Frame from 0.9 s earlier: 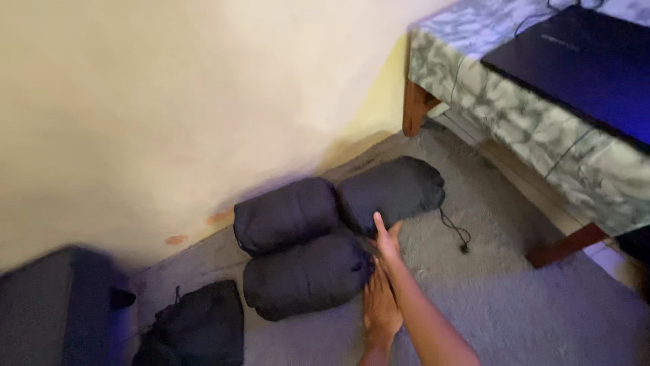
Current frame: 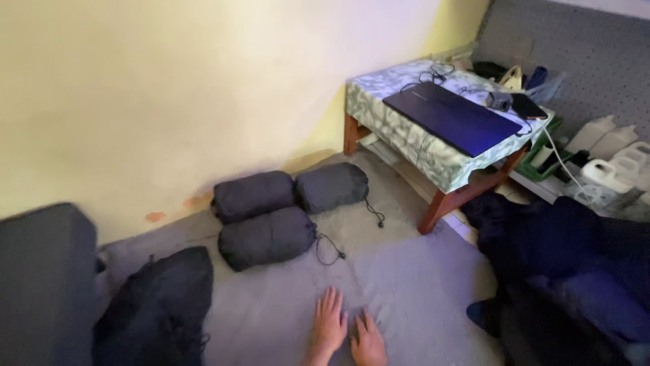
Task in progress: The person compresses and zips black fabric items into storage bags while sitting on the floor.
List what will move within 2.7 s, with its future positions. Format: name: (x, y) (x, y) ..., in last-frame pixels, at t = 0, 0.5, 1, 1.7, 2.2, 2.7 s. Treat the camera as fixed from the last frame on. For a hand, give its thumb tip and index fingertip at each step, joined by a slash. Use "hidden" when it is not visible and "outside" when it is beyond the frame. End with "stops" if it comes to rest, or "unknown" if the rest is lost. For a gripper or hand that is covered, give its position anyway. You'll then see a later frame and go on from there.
left hand: (347, 312)/(342, 289) (390, 351)/(385, 326) (408, 358)/(407, 339) outside/(463, 345) outside/(505, 357) outside/(499, 355)
right hand: (353, 338)/(357, 313) (388, 344)/(393, 320) (403, 343)/(401, 324) (460, 348)/(467, 332) (522, 365)/(544, 348) (544, 353)/(543, 349)

